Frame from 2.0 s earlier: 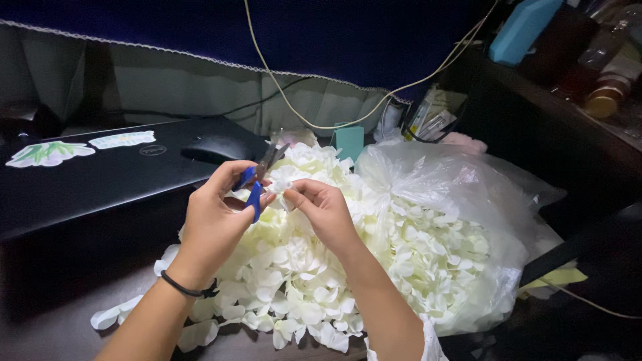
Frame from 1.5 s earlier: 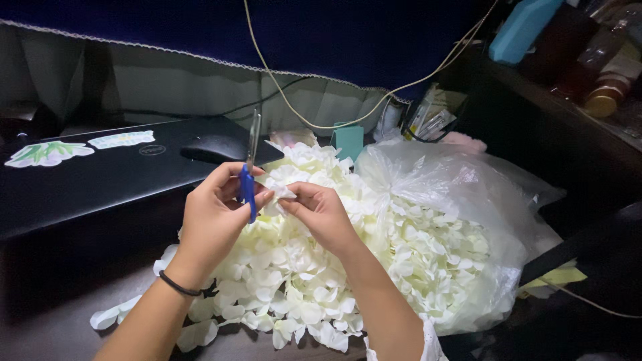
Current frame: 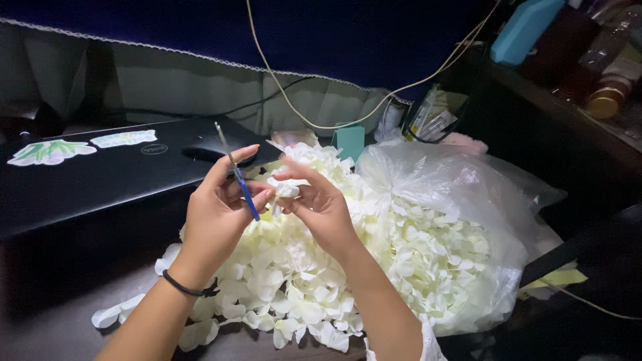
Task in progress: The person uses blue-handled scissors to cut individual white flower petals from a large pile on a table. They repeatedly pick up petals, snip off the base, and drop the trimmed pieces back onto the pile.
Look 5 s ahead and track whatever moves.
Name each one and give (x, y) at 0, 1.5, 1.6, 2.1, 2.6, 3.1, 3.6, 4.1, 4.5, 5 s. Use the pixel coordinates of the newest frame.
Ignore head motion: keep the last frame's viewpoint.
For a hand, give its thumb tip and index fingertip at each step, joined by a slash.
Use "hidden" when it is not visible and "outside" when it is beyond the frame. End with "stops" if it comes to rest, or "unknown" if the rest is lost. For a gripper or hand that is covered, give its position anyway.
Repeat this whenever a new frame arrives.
blue-handled scissors: (237, 172) (277, 191) (273, 186) (272, 184) (270, 185) (254, 175) (254, 180) (245, 176) (194, 155) (212, 154)
small white fabric flower: (287, 187) (321, 177) (319, 173) (287, 187) (284, 188) (276, 187) (275, 187) (280, 192) (276, 194) (291, 183)
left hand: (272, 194)/(257, 151) (265, 213)/(271, 180) (259, 208)/(266, 172) (258, 208)/(268, 174) (259, 207)/(267, 175) (259, 197)/(260, 171) (265, 203)/(267, 174) (264, 199)/(264, 171) (241, 177)/(231, 155) (252, 179)/(242, 168)
right hand: (286, 204)/(286, 171) (318, 181)/(328, 179) (314, 181)/(326, 175) (287, 195)/(297, 184) (278, 200)/(281, 195) (280, 198)/(282, 198) (281, 199)/(281, 201) (282, 200)/(274, 199) (283, 203)/(272, 200) (300, 184)/(291, 189)

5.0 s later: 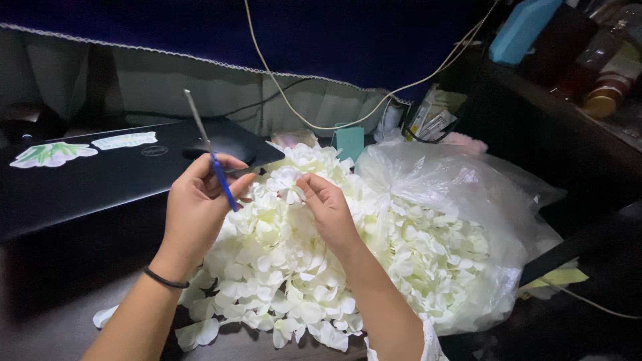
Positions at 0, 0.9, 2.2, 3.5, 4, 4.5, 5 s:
blue-handled scissors: (212, 155) (252, 188) (222, 168) (246, 183) (263, 197) (259, 178) (255, 179)
small white fabric flower: (291, 183) (280, 182) (282, 186) (272, 190) (279, 196) (283, 187) (282, 182)
left hand: (252, 180)/(242, 169) (266, 198)/(261, 174) (254, 188)/(246, 168) (267, 199)/(261, 183) (280, 211)/(272, 184) (276, 194)/(272, 179) (274, 196)/(270, 181)
right hand: (299, 185)/(291, 190) (287, 197)/(280, 177) (286, 197)/(284, 184) (276, 203)/(273, 185) (282, 203)/(279, 184) (282, 199)/(283, 176) (288, 191)/(288, 176)

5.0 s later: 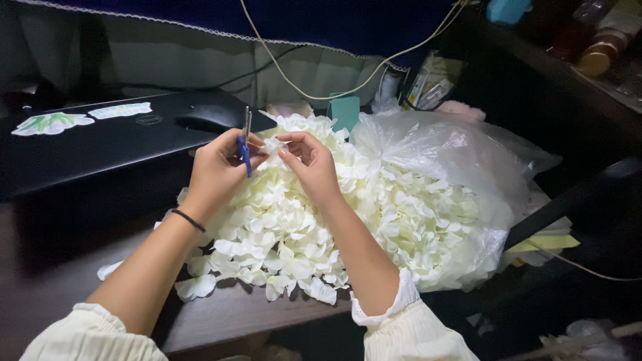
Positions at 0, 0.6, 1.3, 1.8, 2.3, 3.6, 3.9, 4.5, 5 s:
blue-handled scissors: (245, 141) (233, 142) (242, 147) (229, 139) (228, 142) (232, 143) (236, 144) (244, 152) (254, 159)
small white fabric flower: (272, 145) (262, 151) (264, 155) (264, 150) (261, 149) (261, 144) (258, 149) (260, 160) (269, 159)
left hand: (265, 159)/(260, 144) (258, 161)/(252, 146) (259, 160)/(253, 144) (255, 153)/(248, 143) (253, 155)/(245, 140) (257, 159)/(249, 146) (247, 157)/(242, 136) (249, 163)/(236, 125) (270, 170)/(258, 139)
right hand: (278, 154)/(278, 140) (269, 160)/(267, 148) (270, 163)/(272, 157) (279, 151)/(278, 148) (276, 158)/(276, 149) (283, 143)/(274, 126) (299, 148)/(284, 131) (279, 179)/(282, 177) (277, 156)/(278, 153)

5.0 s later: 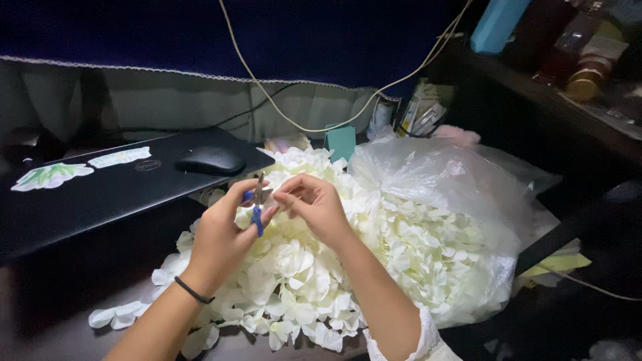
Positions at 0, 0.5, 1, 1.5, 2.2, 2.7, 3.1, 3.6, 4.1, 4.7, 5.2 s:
blue-handled scissors: (258, 204) (258, 202) (250, 197) (239, 187) (227, 184) (221, 184) (228, 187) (237, 198) (244, 199) (249, 184) (267, 195)
small white fabric flower: (272, 202) (274, 200) (270, 196) (272, 189) (267, 196) (267, 201) (272, 197) (272, 197) (266, 196) (286, 181) (305, 179)
left hand: (274, 213)/(261, 184) (269, 212)/(261, 185) (264, 205)/(254, 185) (264, 203)/(254, 180) (262, 201)/(253, 178) (260, 199)/(252, 181) (263, 202)/(255, 182) (268, 208)/(259, 186) (265, 207)/(256, 187) (268, 215)/(237, 164) (254, 218)/(256, 190)
right hand: (280, 197)/(281, 195) (279, 200)/(281, 197) (275, 207)/(272, 194) (287, 193)/(283, 186) (275, 205)/(271, 190) (278, 207)/(271, 190) (285, 193)/(276, 199) (287, 190)/(274, 189) (275, 207)/(268, 189) (292, 186)/(285, 170) (309, 178)/(298, 168)

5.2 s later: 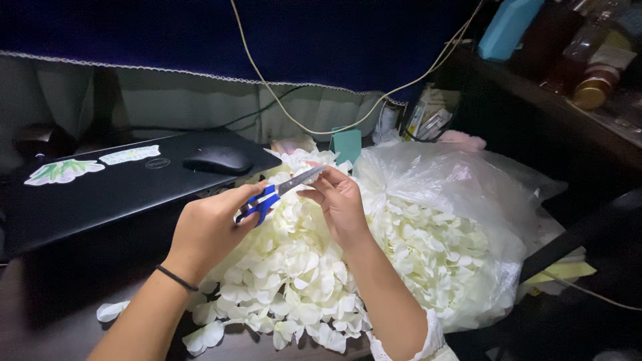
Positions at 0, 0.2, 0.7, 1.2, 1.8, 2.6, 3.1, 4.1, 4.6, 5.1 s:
right hand: (317, 175)/(306, 166) (320, 175)/(304, 166) (326, 173)/(310, 178) (320, 174)/(315, 172) (324, 172)/(320, 174) (327, 171)/(318, 168) (324, 172)/(315, 174) (322, 173)/(312, 177) stops

